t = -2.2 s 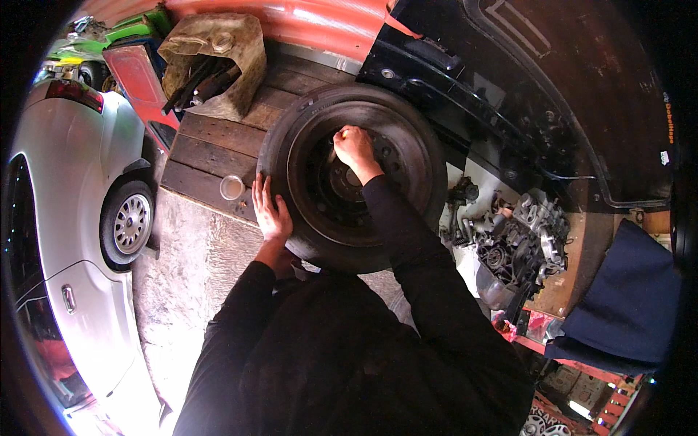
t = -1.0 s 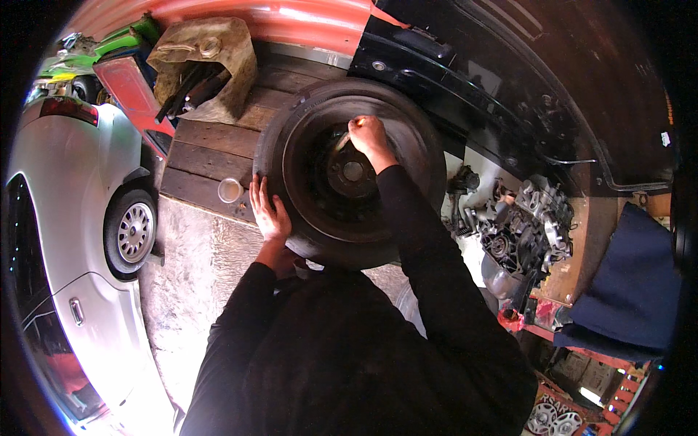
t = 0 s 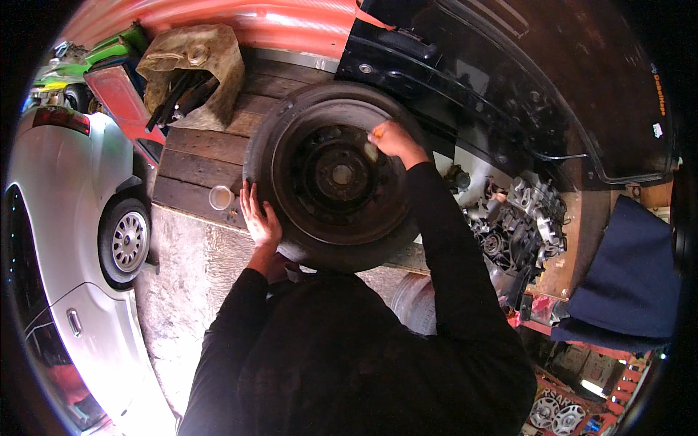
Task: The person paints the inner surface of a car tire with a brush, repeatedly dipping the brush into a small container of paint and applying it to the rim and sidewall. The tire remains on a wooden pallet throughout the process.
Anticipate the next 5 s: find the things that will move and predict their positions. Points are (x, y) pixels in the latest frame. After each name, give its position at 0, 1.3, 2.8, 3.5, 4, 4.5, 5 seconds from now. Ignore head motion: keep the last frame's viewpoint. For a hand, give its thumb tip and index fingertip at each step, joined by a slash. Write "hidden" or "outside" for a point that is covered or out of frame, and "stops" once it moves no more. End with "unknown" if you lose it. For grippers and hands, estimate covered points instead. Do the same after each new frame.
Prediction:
orange-handled paintbrush: (371, 145) (331, 136) (370, 146) (311, 183) (360, 144) (359, 149) (347, 145)
right hand: (366, 134)/(370, 132) (333, 138)/(331, 136) (368, 137)/(374, 140) (315, 187)/(311, 186) (361, 147)/(362, 145) (362, 156)/(357, 151) (346, 155)/(344, 150)

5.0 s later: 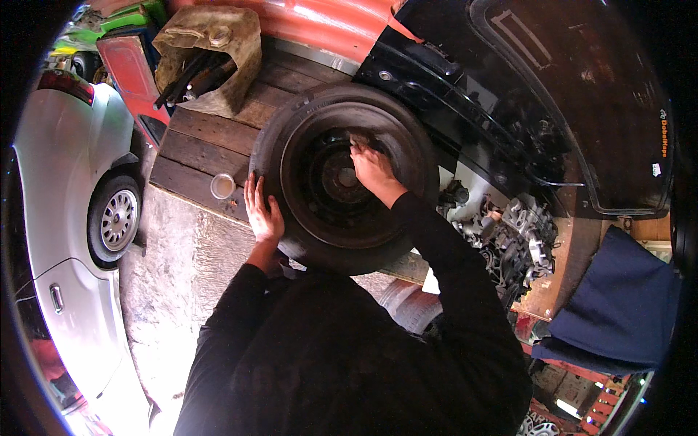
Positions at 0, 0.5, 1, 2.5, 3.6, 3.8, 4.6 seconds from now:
orange-handled paintbrush: (358, 148) (344, 146) (362, 150) (361, 197) (334, 198) (342, 195) (335, 194)
right hand: (355, 158)/(354, 153) (351, 162)/(342, 152) (366, 166)/(365, 165) (353, 179)/(364, 185) (332, 196)/(339, 197) (337, 176)/(343, 186) (339, 176)/(337, 181)

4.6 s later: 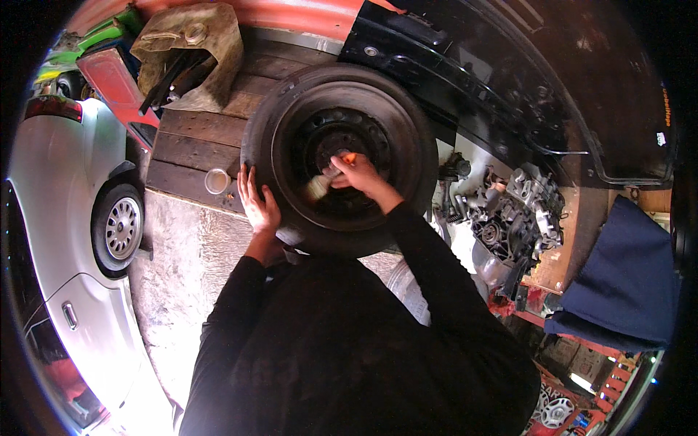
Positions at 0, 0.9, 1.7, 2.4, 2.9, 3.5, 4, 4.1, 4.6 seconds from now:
orange-handled paintbrush: (329, 177) (319, 175) (329, 131) (316, 126) (305, 163) (317, 150) (331, 185) (331, 184) (325, 128)
right hand: (332, 158)/(330, 163) (329, 157)/(322, 164) (345, 126)/(333, 128) (316, 123)/(311, 119) (310, 155)/(306, 161) (322, 145)/(317, 149) (339, 183)/(331, 181) (342, 183)/(334, 181) (337, 134)/(330, 124)

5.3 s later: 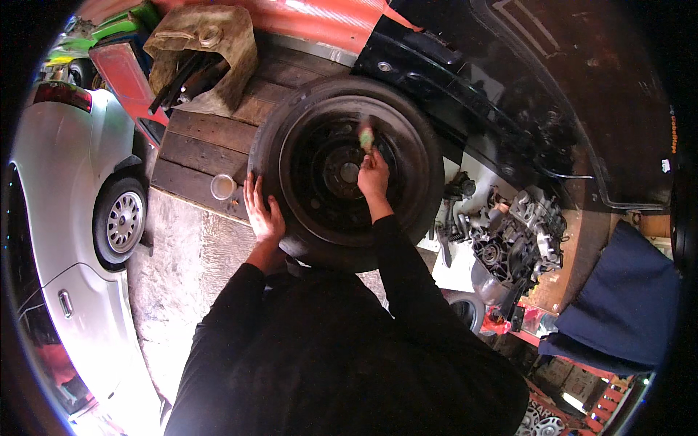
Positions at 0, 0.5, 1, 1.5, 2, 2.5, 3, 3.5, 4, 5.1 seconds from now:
orange-handled paintbrush: (368, 146) (369, 144) (332, 149) (365, 141) (364, 142) (365, 143) (381, 142) (381, 142) (338, 168) (390, 180)
right hand: (357, 156)/(361, 145) (357, 152)/(359, 143) (339, 156)/(335, 146) (356, 145)/(358, 138) (364, 146)/(369, 139) (373, 154)/(373, 143) (384, 148)/(386, 144) (384, 144)/(384, 139) (350, 162)/(346, 163) (379, 170)/(386, 171)

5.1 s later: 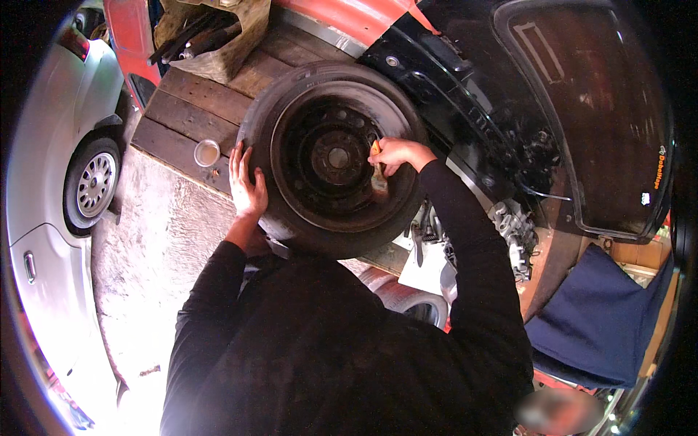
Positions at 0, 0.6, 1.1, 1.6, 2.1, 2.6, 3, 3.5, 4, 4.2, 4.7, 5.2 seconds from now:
orange-handled paintbrush: (377, 171) (350, 179) (358, 169) (356, 176) (346, 160) (339, 120) (337, 121) (332, 153) (325, 193) (323, 192) (331, 172) (291, 212)
small clear plastic cup: (207, 153) (207, 153) (207, 153) (207, 153) (207, 153) (207, 153) (207, 153) (207, 153) (207, 152) (205, 154) (217, 174) (258, 200)
left hand: (256, 169)/(251, 146) (257, 167)/(251, 144) (256, 168)/(249, 146) (255, 169)/(248, 146) (255, 168)/(248, 146) (251, 168)/(245, 145) (250, 167)/(244, 145) (241, 168)/(231, 147) (216, 164)/(194, 138) (212, 161)/(193, 141) (235, 181)/(196, 145) (272, 209)/(230, 167)
right hand: (369, 159)/(375, 161) (343, 169)/(355, 172) (348, 169)/(354, 165) (356, 177)/(359, 178) (355, 169)/(349, 169) (337, 141)/(333, 137) (337, 143)/(334, 138) (363, 167)/(359, 164) (323, 193)/(320, 188) (329, 187)/(324, 186) (374, 168)/(360, 163) (299, 219)/(295, 213)

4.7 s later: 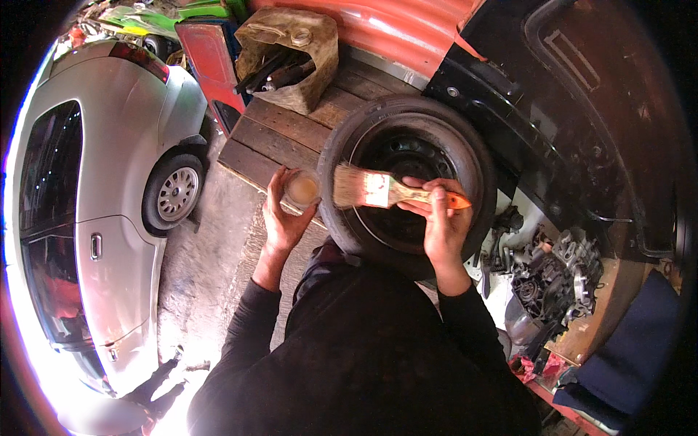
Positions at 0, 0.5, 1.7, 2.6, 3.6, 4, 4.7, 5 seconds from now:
orange-handled paintbrush: (398, 192) (362, 224) (411, 222) (395, 146) (371, 144) (363, 160) (367, 146) (347, 172)
small clear plastic cup: (300, 191) (335, 215) (349, 219) (287, 177) (286, 177) (284, 173) stops
left hand: (315, 200)/(282, 165) (347, 226)/(312, 185) (357, 236)/(337, 185) (292, 185)/(277, 156) (291, 184)/(280, 160) (289, 180)/(277, 157) (323, 203)/(317, 192) (323, 203)/(318, 192)
right hand: (435, 189)/(423, 184) (368, 230)/(365, 225) (442, 205)/(437, 216) (413, 145)/(406, 144) (374, 142)/(372, 143) (368, 155)/(366, 158) (366, 147)/(368, 145) (351, 169)/(346, 166)

